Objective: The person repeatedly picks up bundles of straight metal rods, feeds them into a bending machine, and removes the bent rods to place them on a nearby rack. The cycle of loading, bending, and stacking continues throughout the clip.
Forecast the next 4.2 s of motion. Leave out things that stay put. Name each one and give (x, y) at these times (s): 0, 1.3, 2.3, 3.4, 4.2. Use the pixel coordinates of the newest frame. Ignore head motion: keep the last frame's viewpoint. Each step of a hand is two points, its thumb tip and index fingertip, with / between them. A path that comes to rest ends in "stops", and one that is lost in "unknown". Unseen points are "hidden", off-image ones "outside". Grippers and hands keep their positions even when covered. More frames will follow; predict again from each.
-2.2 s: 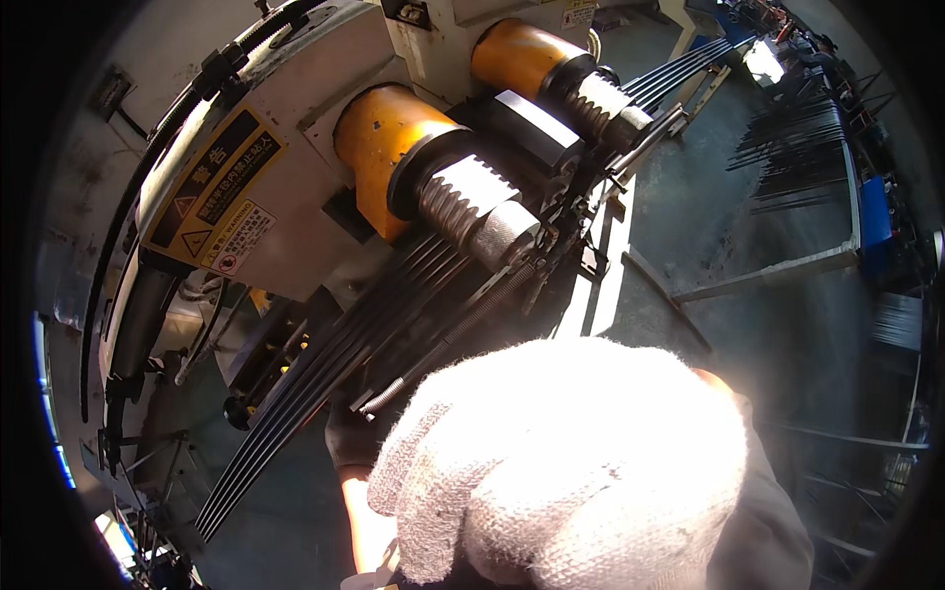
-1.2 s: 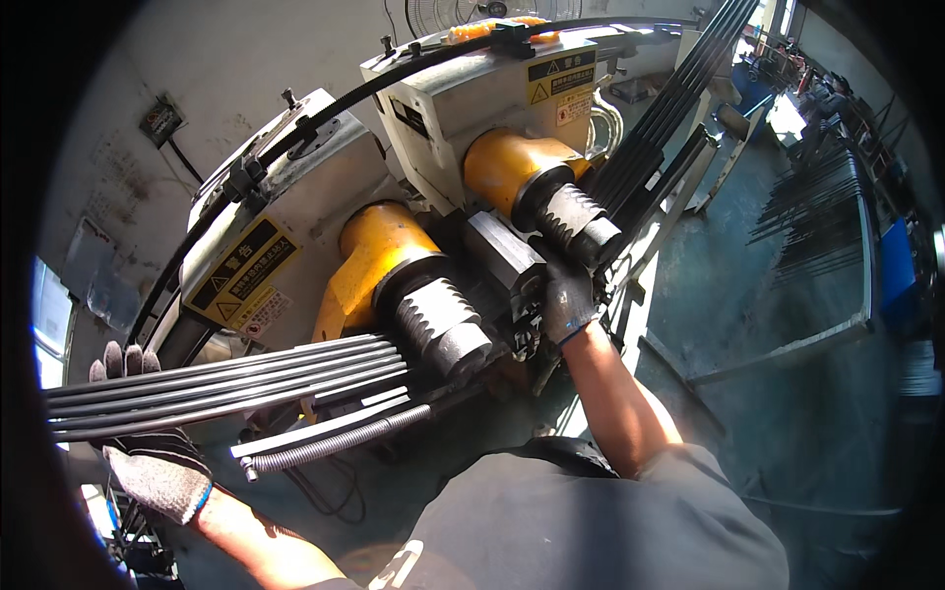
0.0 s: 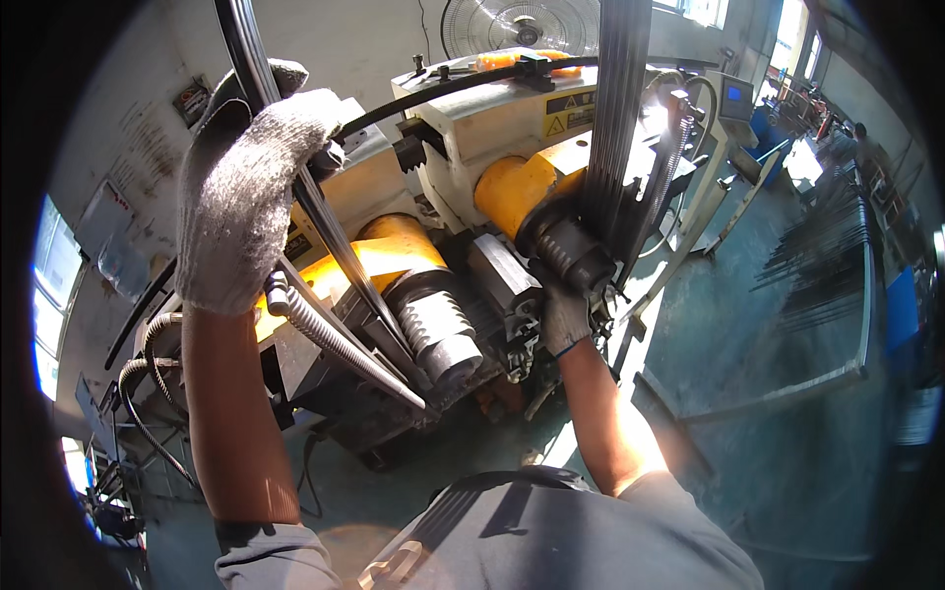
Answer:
bundle of dark metal rods: (520, 327) (513, 320) (517, 318) (858, 398) hidden
left hand: (293, 150)/(323, 113) (262, 169)/(277, 165) (231, 202)/(230, 181) (529, 510)/(535, 497) (647, 508)/(649, 505)
right hand: (536, 278)/(534, 255) (528, 288)/(524, 280) (522, 295)/(519, 282) (844, 386)/(841, 386) (853, 319)/(859, 310)

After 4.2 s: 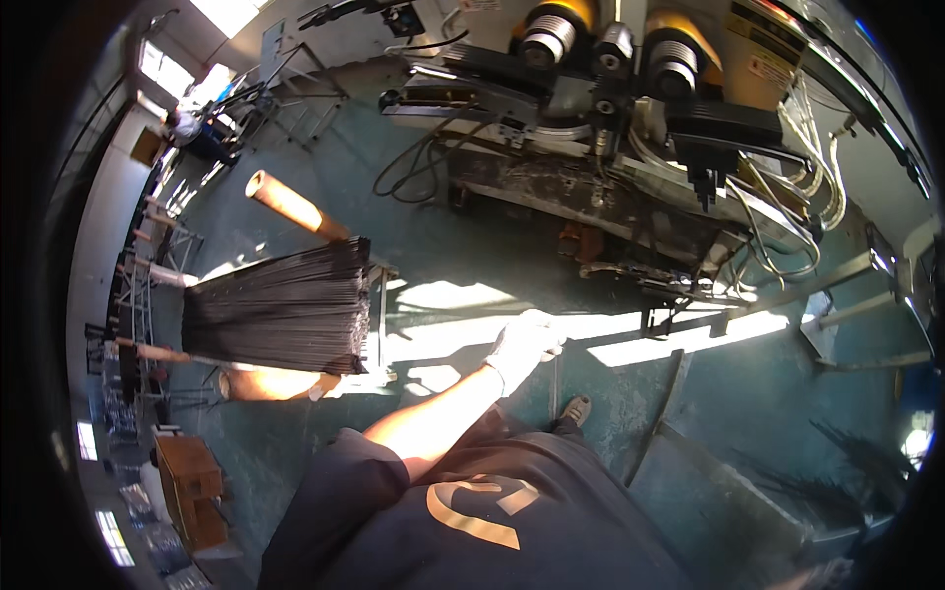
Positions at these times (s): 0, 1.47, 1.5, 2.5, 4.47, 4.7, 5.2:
bundle of dark metal rods: hidden hidden hidden (292, 328) (556, 89) (605, 99) (622, 109)
left hand: (556, 334)/(560, 335) (238, 359)/(239, 360) (238, 361)/(239, 360) (237, 349)/(235, 346) (374, 84)/(381, 86) (420, 84)/(419, 91) (391, 82)/(405, 81)
right hand: (836, 540)/(845, 544) (363, 374)/(364, 364) (362, 375)/(364, 366) (349, 323)/(366, 317) (653, 114)/(655, 110) (658, 110)/(652, 110) (655, 118)/(650, 126)

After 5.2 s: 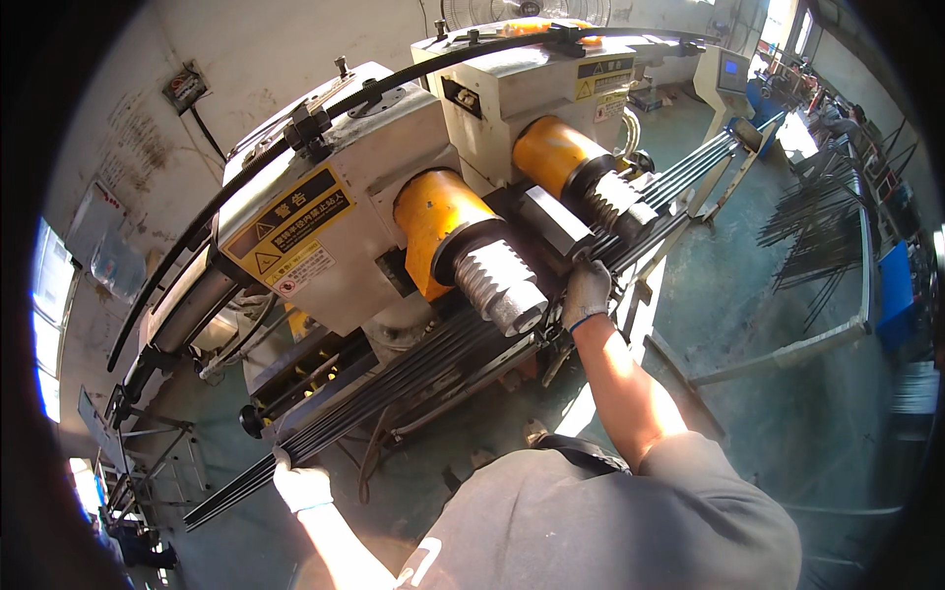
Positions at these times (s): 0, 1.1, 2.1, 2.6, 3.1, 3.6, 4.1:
bundle of dark metal rods: (558, 273) (556, 258) (476, 286) (591, 241) (639, 266) (579, 288) (563, 258)
left hand: (271, 446)/(280, 430) (321, 424)/(326, 412) (201, 510)/(204, 500) (196, 518)/(206, 501) (392, 492)/(393, 487) (385, 454)/(384, 442) (359, 436)/(351, 433)
right hand: (569, 250)/(567, 259) (575, 355)/(578, 357) (585, 411)/(588, 418) (578, 429)/(582, 433) (585, 408)/(592, 409) (586, 378)/(592, 380) (602, 304)/(606, 291)

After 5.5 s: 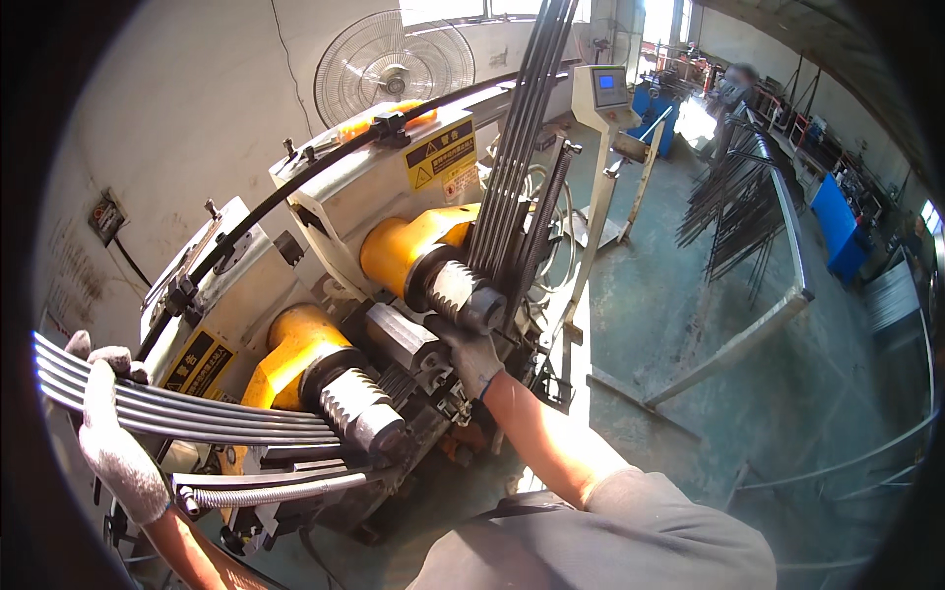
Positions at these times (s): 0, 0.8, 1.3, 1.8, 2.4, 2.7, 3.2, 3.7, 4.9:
bundle of dark metal rods: (421, 376) (418, 379) (416, 382) (411, 382) (413, 375) (417, 371) (418, 373) (435, 376) (788, 223)
left hand: (94, 366)/(88, 343) (155, 277)/(162, 260) (163, 268)/(170, 260) (161, 256)/(165, 240) (146, 298)/(162, 295) (137, 304)/(157, 300) (133, 316)/(145, 303) (136, 336)/(139, 317) (671, 450)/(659, 440)
right hand: (429, 328)/(427, 319) (427, 337)/(413, 328) (429, 335)/(420, 324) (431, 330)/(420, 322) (430, 343)/(422, 338) (437, 349)/(422, 336) (439, 357)/(418, 332) (440, 349)/(433, 341) (797, 217)/(797, 216)

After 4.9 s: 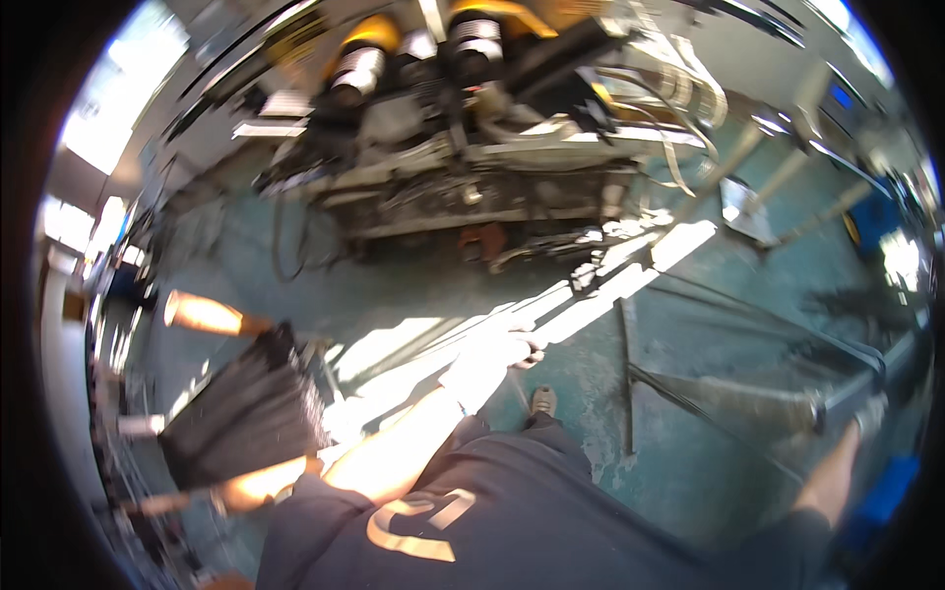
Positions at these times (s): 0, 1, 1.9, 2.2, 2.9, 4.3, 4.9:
bundle of dark metal rods: hidden hidden hidden hidden (232, 435) (297, 342) (340, 193)
left hand: (522, 345)/(531, 329) (205, 487)/(207, 489) (203, 492)/(204, 492) (204, 494)/(205, 495) (198, 479)/(195, 478) (181, 375)/(183, 371) (170, 228)/(178, 215)
right hand: (884, 396)/(885, 398) (339, 402)/(334, 382) (306, 441)/(302, 424) (306, 446)/(305, 433) (278, 417)/(289, 405) (510, 270)/(511, 261) (540, 175)/(536, 173)

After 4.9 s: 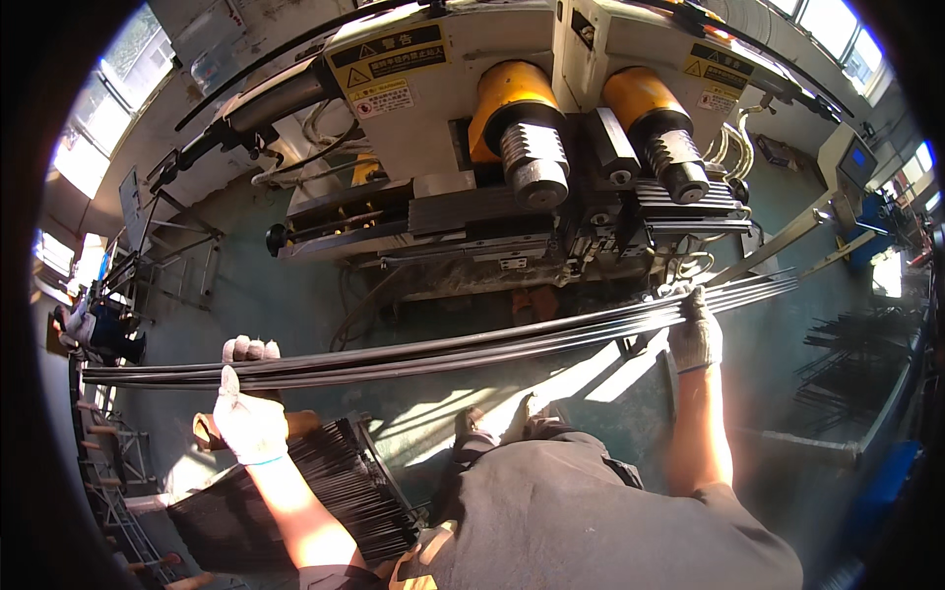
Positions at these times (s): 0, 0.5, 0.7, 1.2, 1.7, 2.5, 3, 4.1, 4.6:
bundle of dark metal rods: (539, 336) (577, 220) (588, 207) (592, 203) (600, 210) (597, 172) (581, 163) (662, 251) (644, 253)
left hand: (227, 369)/(236, 346) (277, 265)/(288, 264) (314, 244)/(325, 242) (275, 247)/(290, 240) (286, 239)/(300, 231) (252, 256)/(262, 247) (197, 278)/(197, 273) (273, 303)/(288, 289) (342, 289)/(356, 287)
right hand: (692, 290)/(684, 285) (617, 213)/(625, 194) (625, 188)/(615, 191) (621, 195)/(614, 204) (632, 248)/(627, 247) (579, 344)/(578, 353) (547, 371)/(543, 379) (551, 339)/(558, 343) (582, 331)/(589, 337)

